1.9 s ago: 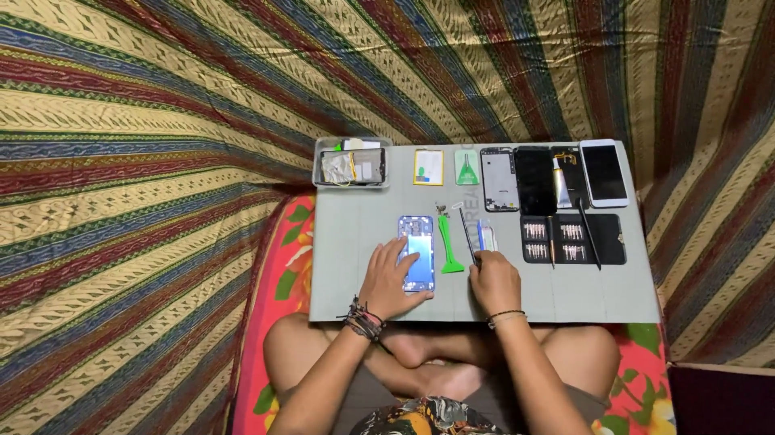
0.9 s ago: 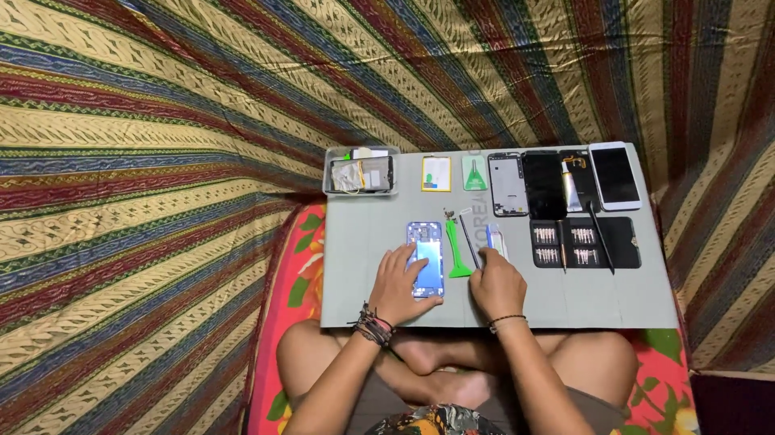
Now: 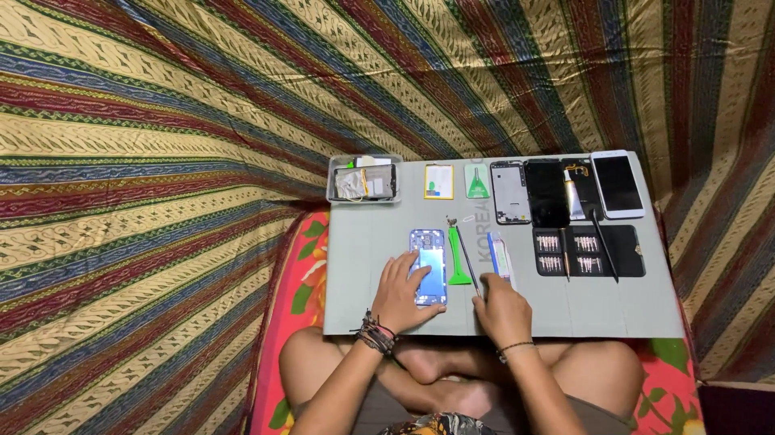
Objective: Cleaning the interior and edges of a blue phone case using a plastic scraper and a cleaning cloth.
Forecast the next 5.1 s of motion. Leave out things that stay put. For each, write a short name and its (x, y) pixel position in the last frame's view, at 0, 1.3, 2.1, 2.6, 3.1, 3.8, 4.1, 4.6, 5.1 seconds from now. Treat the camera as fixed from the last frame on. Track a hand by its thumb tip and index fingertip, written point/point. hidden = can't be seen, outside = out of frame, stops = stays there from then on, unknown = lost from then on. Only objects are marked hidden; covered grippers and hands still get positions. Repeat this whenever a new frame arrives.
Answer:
thin black scraper stick: (469, 262) (471, 271) (446, 272) (443, 270) (437, 266) (437, 275) stops
left hand: (447, 309)/(429, 268) (441, 304)/(427, 269) (434, 303)/(419, 269) (433, 306)/(418, 274) (432, 306)/(417, 277) (433, 314)/(414, 275) stops
right hand: (479, 300)/(484, 279) (441, 258)/(440, 253) (418, 242)/(415, 240) (420, 242)/(420, 241) (423, 242)/(421, 240) (420, 251)/(416, 250) stops

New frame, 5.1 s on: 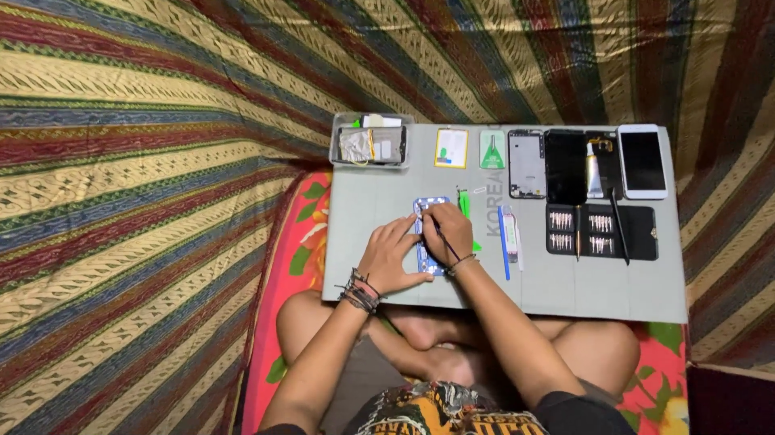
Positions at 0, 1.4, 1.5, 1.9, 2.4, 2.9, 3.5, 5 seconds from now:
right hand: (426, 214)/(422, 217) (424, 216)/(422, 214) (426, 213)/(424, 210) (423, 215)/(421, 213) (429, 215)/(425, 215) (431, 215)/(427, 204) (428, 214)/(427, 202) (427, 217)/(422, 212)

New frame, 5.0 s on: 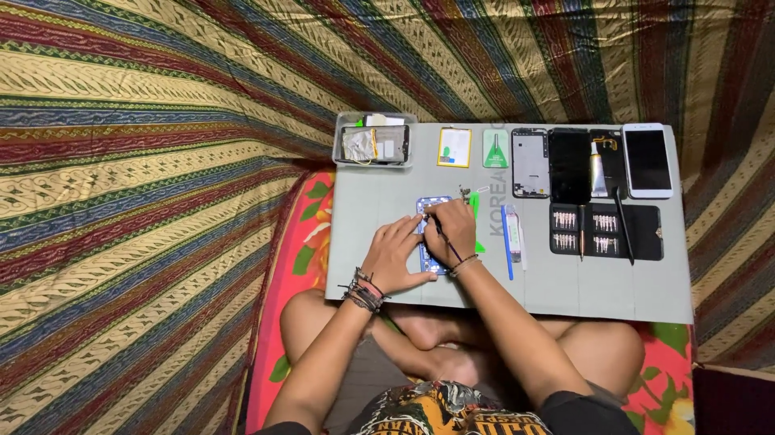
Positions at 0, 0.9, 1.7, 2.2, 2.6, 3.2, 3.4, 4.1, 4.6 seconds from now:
left hand: (438, 276)/(422, 239) (438, 276)/(423, 239) (439, 276)/(423, 239) (437, 276)/(424, 238) (438, 279)/(420, 244) (432, 261)/(421, 239) (409, 241)/(404, 228) stops
right hand: (429, 217)/(424, 212) (432, 212)/(427, 208) (427, 213)/(428, 203) (436, 211)/(431, 205) (434, 211)/(427, 206) (423, 212)/(422, 208) (418, 217)/(417, 212) (414, 220)/(410, 214) (412, 223)/(410, 215)

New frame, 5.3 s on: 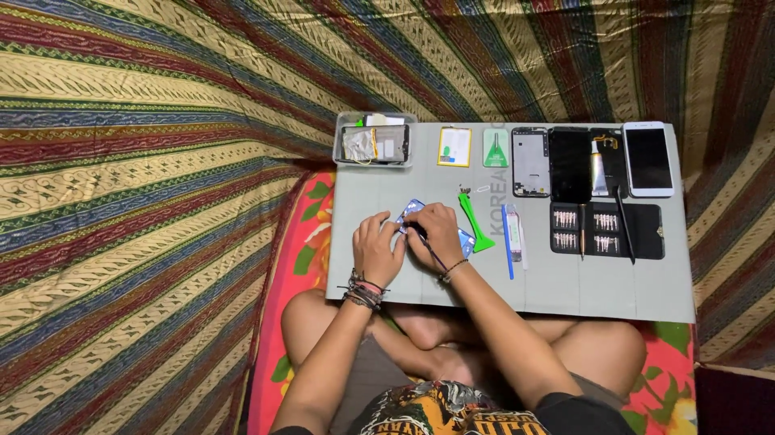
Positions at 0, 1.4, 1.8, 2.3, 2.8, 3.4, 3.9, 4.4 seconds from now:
thin black scraper stick: (429, 248) (435, 246) (440, 243) (437, 244) (448, 236) (453, 233) (438, 231) (448, 226)
left hand: (403, 236)/(399, 230) (406, 239)/(398, 231) (406, 239)/(399, 230) (407, 239)/(399, 230) (416, 242)/(401, 214) stops
right hand: (405, 228)/(403, 221) (411, 222)/(407, 219) (416, 216)/(415, 214) (416, 217)/(414, 214) (424, 208)/(424, 212) (425, 207)/(423, 212) (421, 224)/(417, 217) (425, 215)/(421, 212)

